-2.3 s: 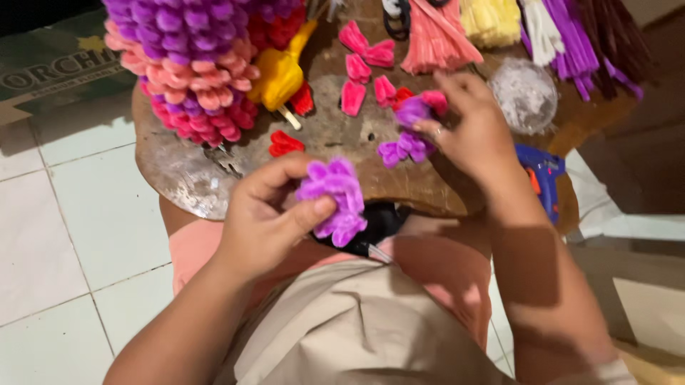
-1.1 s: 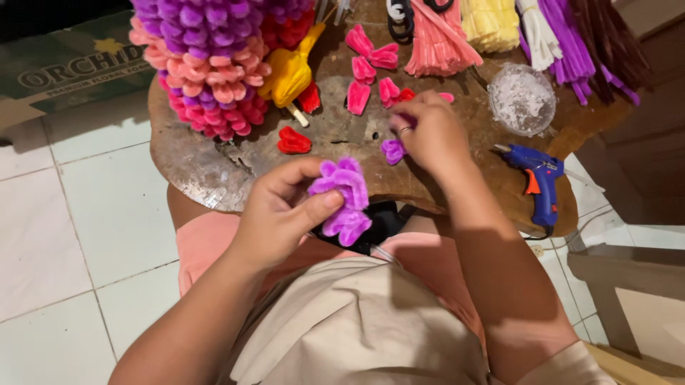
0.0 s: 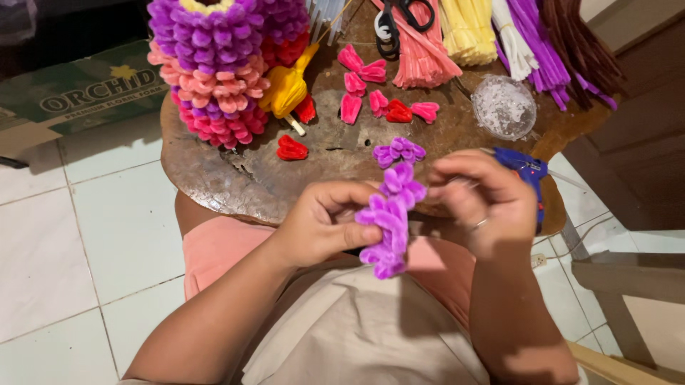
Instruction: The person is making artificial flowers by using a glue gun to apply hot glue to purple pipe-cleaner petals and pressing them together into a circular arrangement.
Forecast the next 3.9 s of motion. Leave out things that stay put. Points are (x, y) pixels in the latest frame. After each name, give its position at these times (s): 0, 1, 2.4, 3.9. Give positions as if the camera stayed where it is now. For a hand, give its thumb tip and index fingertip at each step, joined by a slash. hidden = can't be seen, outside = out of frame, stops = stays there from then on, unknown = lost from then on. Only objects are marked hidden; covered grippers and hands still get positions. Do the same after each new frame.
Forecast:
purple pipe-cleaner petal: (402, 183) (410, 191) (394, 187) (388, 179)
left hand: (380, 236)/(384, 210) (394, 248)/(398, 223) (380, 246)/(388, 216) (370, 228)/(375, 205)
right hand: (445, 183)/(441, 170) (432, 191)/(430, 192) (425, 222)/(405, 215) (430, 214)/(426, 213)

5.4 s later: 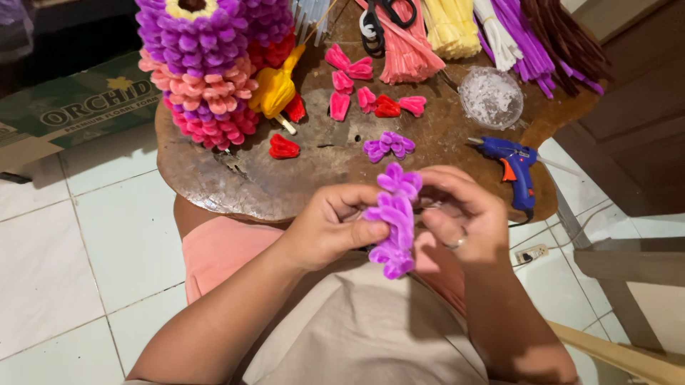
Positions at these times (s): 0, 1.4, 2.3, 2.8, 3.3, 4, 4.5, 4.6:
purple pipe-cleaner flower arc: (394, 233) (383, 196) (376, 194) stops
purple pipe-cleaner petal: (399, 182) (431, 171) (423, 174) (425, 175) (425, 176) (425, 180) (432, 185) (432, 184)
left hand: (388, 230)/(396, 202) (384, 189)/(379, 169) (387, 191)/(380, 168) (388, 192)/(385, 172) (388, 196)/(384, 177) (392, 200)/(389, 187) (398, 202)/(394, 177) (397, 203)/(393, 177)
right hand: (421, 216)/(416, 177) (440, 186)/(439, 167) (423, 192)/(430, 168) (421, 192)/(426, 169) (420, 192)/(425, 170) (413, 192)/(424, 173) (413, 203)/(423, 173) (415, 203)/(422, 175)

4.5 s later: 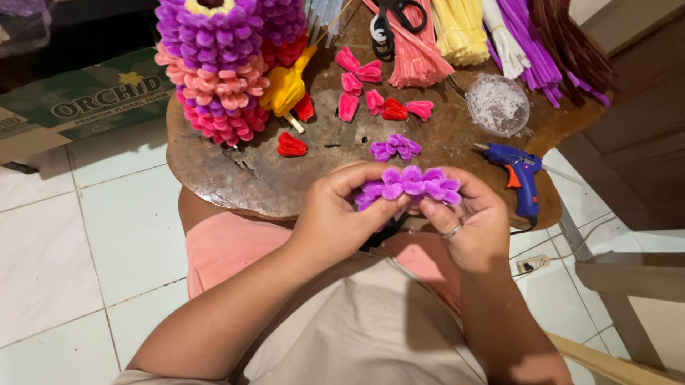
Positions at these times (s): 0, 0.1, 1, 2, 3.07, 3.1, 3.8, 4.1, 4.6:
purple pipe-cleaner flower arc: (385, 192) (386, 193) (388, 209) (390, 205) (394, 200) (395, 198) (407, 173) (411, 170) (394, 179)
purple pipe-cleaner petal: (440, 186) (439, 185) (439, 188) (442, 183) (442, 175) (441, 173) (434, 145) (432, 144) (394, 150)
left hand: (407, 200)/(404, 175) (405, 201)/(403, 176) (411, 207)/(400, 203) (403, 201)/(403, 187) (406, 200)/(403, 180) (406, 198)/(403, 178) (409, 194)/(401, 165) (411, 199)/(398, 155) (395, 180)/(386, 150)
right hand: (420, 203)/(431, 173) (422, 203)/(430, 175) (423, 204)/(434, 175) (422, 198)/(433, 173) (434, 196)/(450, 156) (436, 196)/(450, 154) (423, 199)/(426, 177) (424, 199)/(429, 174) (447, 193)/(460, 170)

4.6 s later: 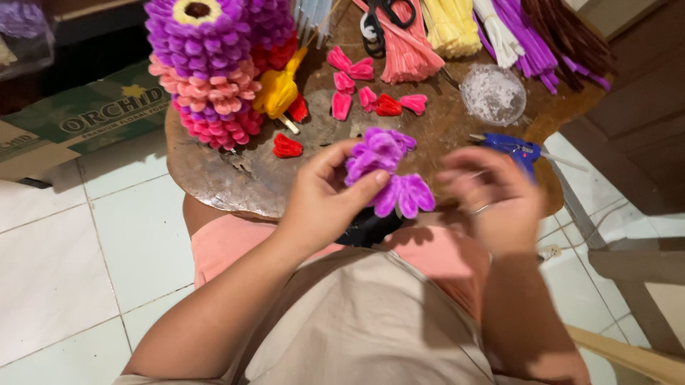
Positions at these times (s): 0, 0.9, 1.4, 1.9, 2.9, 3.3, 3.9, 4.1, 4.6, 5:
purple pipe-cleaner flower arc: (383, 174) (385, 210) (373, 233) (373, 232) (360, 201) (357, 212) (354, 198) (351, 197) (361, 212) (375, 203)
purple pipe-cleaner petal: (382, 145) (381, 166) (392, 186) (392, 183) (367, 155) (370, 170) (360, 156) (359, 156) (379, 172) (390, 167)
purple pipe-cleaner petal: (407, 142) (407, 142) (407, 142) (407, 142) (407, 142) (407, 142) (407, 142) (389, 129) (417, 167) (430, 169)
blue hot glue gun: (515, 151) (582, 187) (533, 237) (527, 241) (570, 143) (513, 146) stops
left hand: (385, 175)/(375, 146) (379, 190)/(389, 177) (377, 209)/(408, 173) (378, 205)/(406, 172) (352, 172)/(366, 142) (351, 177)/(373, 159) (342, 160)/(358, 159) (340, 159)/(356, 158) (358, 165)/(383, 164) (370, 170)/(376, 154)
right hand: (438, 185)/(450, 162) (548, 218)/(544, 174) (522, 265)/(495, 245) (511, 268)/(502, 256) (557, 155)/(545, 164) (507, 156)/(524, 159) (406, 143)/(402, 131) (393, 140)/(389, 130) (419, 188)/(424, 168) (433, 181)/(466, 141)

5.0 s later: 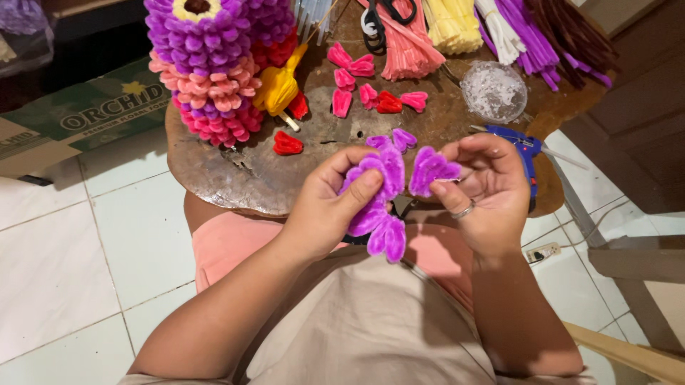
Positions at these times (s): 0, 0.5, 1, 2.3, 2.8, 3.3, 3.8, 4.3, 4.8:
purple pipe-cleaner flower arc: (377, 203) (380, 204) (380, 211) (384, 211) (393, 226) (397, 224) (402, 220) (402, 206) (400, 208)
purple pipe-cleaner petal: (432, 171) (428, 174) (427, 181) (425, 199) (443, 231) (444, 222) (449, 213) (454, 199) (448, 215)
left hand: (372, 170)/(378, 154) (387, 178)/(388, 155) (390, 183)/(393, 166) (398, 193)/(396, 172) (413, 232)/(405, 206) (418, 230)/(409, 205) (424, 221)/(414, 193) (415, 215)/(409, 181) (416, 213)/(412, 191)
right hand: (435, 181)/(468, 142) (437, 190)/(474, 135) (435, 205)/(477, 142) (431, 220)/(469, 169) (436, 242)/(472, 227) (436, 232)/(474, 215) (439, 227)/(484, 200) (444, 219)/(451, 162) (424, 230)/(441, 206)

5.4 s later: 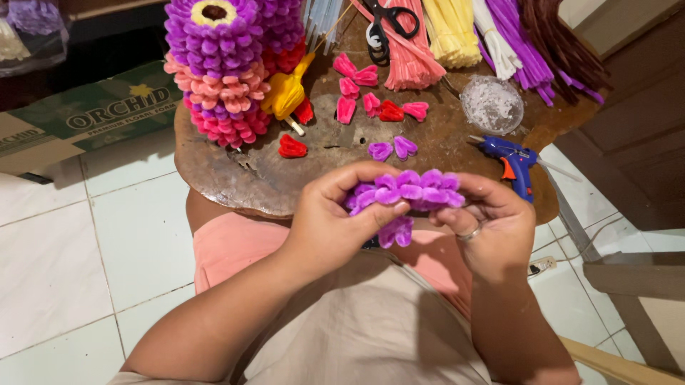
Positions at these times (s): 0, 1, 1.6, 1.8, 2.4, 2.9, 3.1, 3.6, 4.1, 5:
purple pipe-cleaner flower arc: (394, 199) (397, 204) (370, 187) (313, 158) (346, 203) (367, 211) (367, 212) (365, 211) (369, 210) (358, 203)
purple pipe-cleaner petal: (443, 190) (426, 180) (377, 147) (313, 100) (359, 147) (387, 160) (386, 161) (385, 158) (389, 158) (375, 156)
blue hot glue gun: (513, 159) (513, 159) (513, 159) (516, 158) (582, 221) (541, 218) (535, 224) (525, 239) (556, 223) (502, 155)
left hand: (408, 205)/(400, 171) (413, 208)/(410, 171) (372, 175)/(370, 150) (311, 149)/(316, 115) (337, 166)/(345, 163) (365, 178)/(378, 162) (364, 178)/(379, 164) (361, 174)/(377, 163) (364, 172)/(382, 164) (348, 169)/(360, 171)
right hand: (439, 211)/(451, 179) (429, 198)/(441, 169) (535, 187)/(538, 178) (515, 193)/(517, 182) (516, 252)/(497, 211) (496, 248)/(502, 213) (491, 250)/(501, 220) (485, 261)/(498, 242) (504, 253)/(508, 221) (500, 176)/(516, 170)

